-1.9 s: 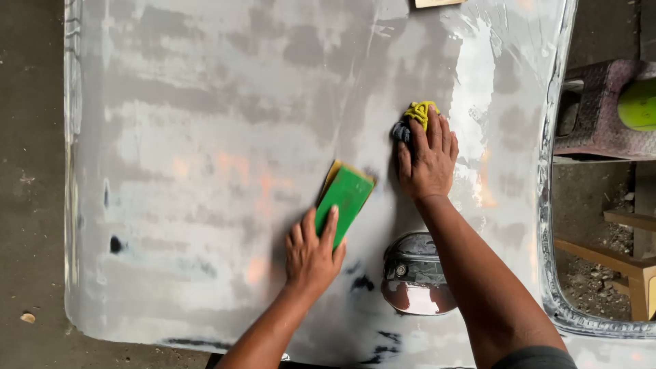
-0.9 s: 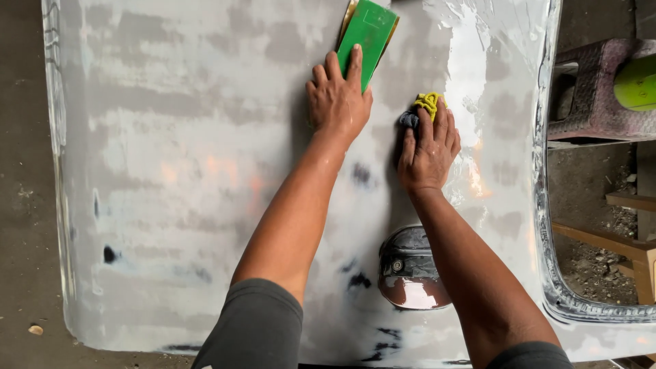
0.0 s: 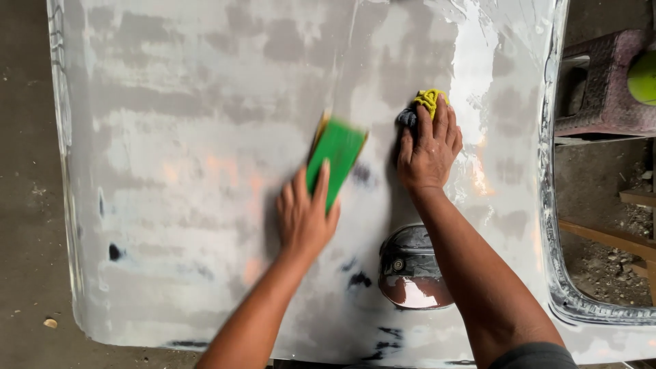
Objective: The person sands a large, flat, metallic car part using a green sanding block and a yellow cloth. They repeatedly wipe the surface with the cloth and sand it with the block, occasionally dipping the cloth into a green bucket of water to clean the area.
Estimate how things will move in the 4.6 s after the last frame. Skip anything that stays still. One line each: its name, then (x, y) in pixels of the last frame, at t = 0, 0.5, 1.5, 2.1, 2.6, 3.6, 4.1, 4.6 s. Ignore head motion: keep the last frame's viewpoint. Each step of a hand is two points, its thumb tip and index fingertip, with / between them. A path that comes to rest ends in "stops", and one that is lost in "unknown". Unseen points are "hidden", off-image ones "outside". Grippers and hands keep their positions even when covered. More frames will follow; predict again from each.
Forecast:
green sanding block with sandpaper: (328, 171) (329, 67) (311, 140) (319, 152) (324, 189) (236, 214) (223, 208) (220, 219)
yellow and grey cloth: (424, 107) (424, 108) (424, 106) (423, 106) (423, 108) (393, 14) (332, 186) (292, 145)
left hand: (338, 202)/(325, 162) (343, 100)/(322, 60) (328, 169)/(307, 135) (334, 182)/(316, 146) (338, 218)/(323, 181) (265, 231)/(235, 207) (250, 222)/(214, 200) (248, 235)/(215, 211)
right hand: (406, 134)/(420, 106) (406, 136)/(419, 109) (408, 136)/(420, 105) (406, 136)/(420, 107) (406, 136)/(419, 108) (371, 42)/(386, 12) (348, 214)/(326, 196) (289, 181)/(282, 151)

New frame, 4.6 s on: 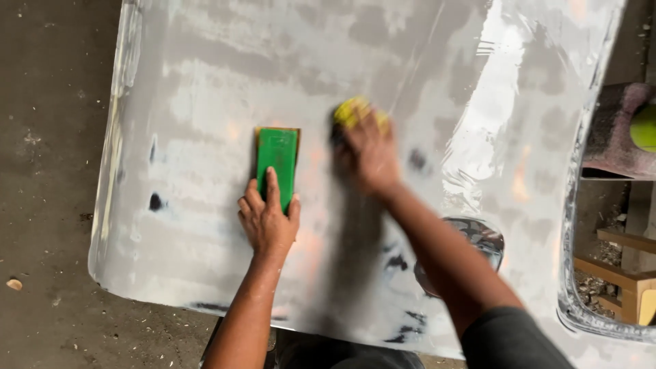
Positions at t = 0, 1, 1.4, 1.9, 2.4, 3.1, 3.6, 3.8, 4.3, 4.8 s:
green sanding block with sandpaper: (275, 178) (306, 330) outside outside outside outside outside outside outside outside
yellow and grey cloth: (356, 119) (387, 286) outside outside outside outside outside outside outside outside
left hand: (297, 199)/(272, 169) (332, 346)/(306, 326) outside outside outside outside outside outside outside outside
right hand: (344, 154)/(344, 123) (385, 307)/(380, 288) (314, 366)/(304, 362) outside outside outside outside outside outside outside

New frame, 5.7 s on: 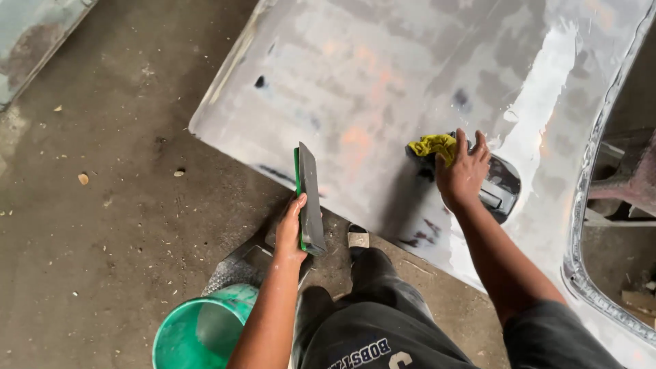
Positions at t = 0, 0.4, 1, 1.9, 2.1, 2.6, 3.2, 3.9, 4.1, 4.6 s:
green sanding block with sandpaper: (309, 199) (340, 163) (272, 97) (216, 88) (202, 88) (217, 82) (214, 51) outside outside outside
yellow and grey cloth: (435, 150) (404, 135) (435, 88) (270, 4) (245, 35) (262, 23) (237, 61) (251, 13) outside outside
left hand: (302, 198)/(312, 201) (349, 163)/(332, 151) (274, 120)/(274, 89) (227, 104)/(210, 77) (217, 96)/(201, 78) (227, 95)/(213, 71) (213, 57)/(214, 42) outside outside outside
right hand: (438, 156)/(461, 130) (390, 159)/(394, 125) (413, 87)/(440, 79) (260, 26)/(262, 1) (250, 48)/(239, 33) (257, 40)/(258, 19) (214, 74)/(226, 54) (232, 19)/(244, 5) outside outside

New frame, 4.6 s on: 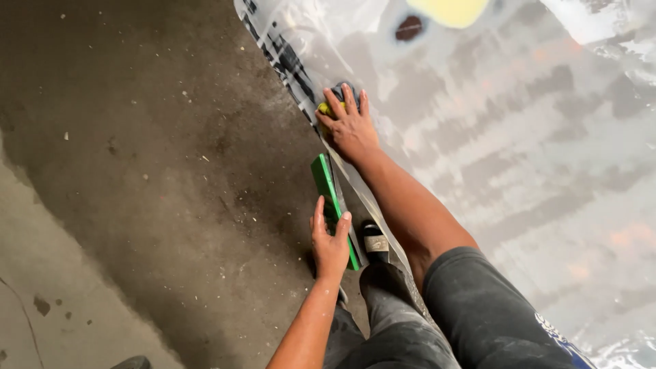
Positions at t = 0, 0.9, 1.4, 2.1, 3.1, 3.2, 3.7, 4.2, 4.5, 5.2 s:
green sanding block with sandpaper: (336, 211) (389, 118) (330, 61) (324, 59) (360, 94) (398, 125) (373, 18) (455, 82) outside outside
yellow and grey cloth: (336, 103) (485, 211) (371, 106) (373, 116) (553, 279) (555, 275) (554, 208) (551, 178) (550, 176) (573, 104)
left hand: (346, 214)/(323, 196) (374, 143)/(387, 106) (333, 91)/(325, 47) (326, 92)/(323, 45) (370, 124)/(360, 87) (405, 155)/(401, 111) (380, 51)/(376, 6) (432, 113)/(457, 73) (385, 14)/outside outside
right hand: (326, 131)/(316, 111) (463, 203)/(498, 205) (355, 123)/(368, 98) (354, 132)/(365, 107) (531, 272)/(563, 272) (529, 269)/(560, 270) (527, 200)/(564, 198) (525, 172)/(561, 165) (522, 168)/(557, 163) (538, 101)/(577, 89)

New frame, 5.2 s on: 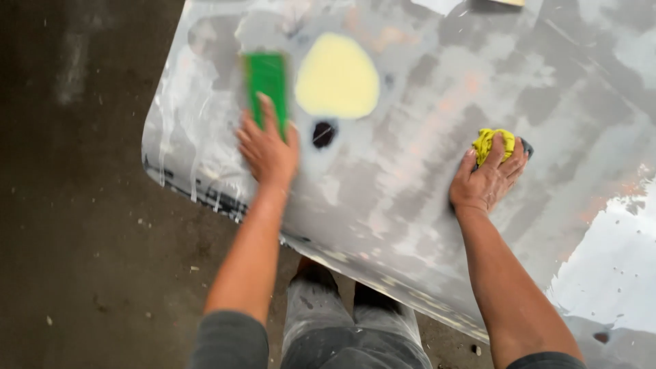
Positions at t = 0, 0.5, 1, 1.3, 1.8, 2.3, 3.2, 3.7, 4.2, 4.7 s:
green sanding block with sandpaper: (268, 103) (288, 93) (401, 178) (231, 75) (367, 118) (400, 166) (327, 129) (404, 183) (342, 139) (225, 108)
left hand: (290, 124)/(260, 91) (306, 125)/(284, 86) (389, 207)/(402, 173) (263, 97)/(228, 67) (361, 154)/(363, 112) (393, 199)/(399, 163) (336, 165)/(325, 123) (400, 214)/(404, 178) (356, 173)/(338, 133) (252, 131)/(221, 96)

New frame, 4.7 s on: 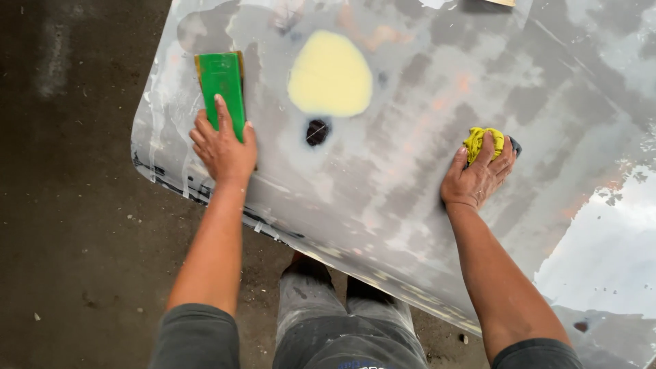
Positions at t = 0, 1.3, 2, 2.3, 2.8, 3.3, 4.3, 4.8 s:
green sanding block with sandpaper: (223, 105) (215, 89) (234, 73) (295, 88) (177, 20) (305, 125) outside outside
yellow and grey cloth: (488, 145) (490, 146) (490, 144) (453, 107) stops
left hand: (251, 128)/(219, 93) (248, 111)/(209, 82) (258, 98)/(227, 59) (307, 126)/(289, 79) (207, 54)/(170, 13) (304, 161)/(300, 120) (233, 5)/outside (294, 16)/outside
right hand: (463, 151)/(488, 134) (463, 151)/(488, 133) (465, 149)/(491, 132) (429, 115)/(455, 96) (428, 111)/(453, 93) (428, 113)/(452, 94) (436, 110)/(455, 93) (439, 113)/(455, 96)

